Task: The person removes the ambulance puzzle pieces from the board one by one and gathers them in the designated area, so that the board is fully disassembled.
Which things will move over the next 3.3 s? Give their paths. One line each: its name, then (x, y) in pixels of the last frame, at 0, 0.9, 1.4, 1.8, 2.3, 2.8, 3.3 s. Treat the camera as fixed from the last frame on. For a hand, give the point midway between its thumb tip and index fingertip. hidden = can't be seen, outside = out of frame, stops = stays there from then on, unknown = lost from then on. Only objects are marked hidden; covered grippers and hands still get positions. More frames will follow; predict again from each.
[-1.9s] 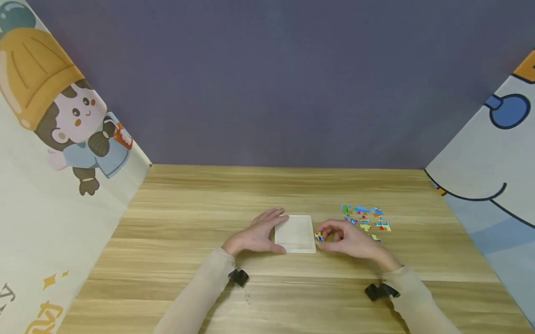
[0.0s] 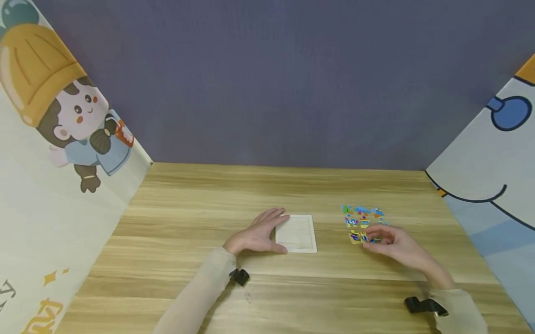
right hand: (369, 240) (388, 241) (393, 243) (392, 243) (391, 239) (382, 229) (358, 229)

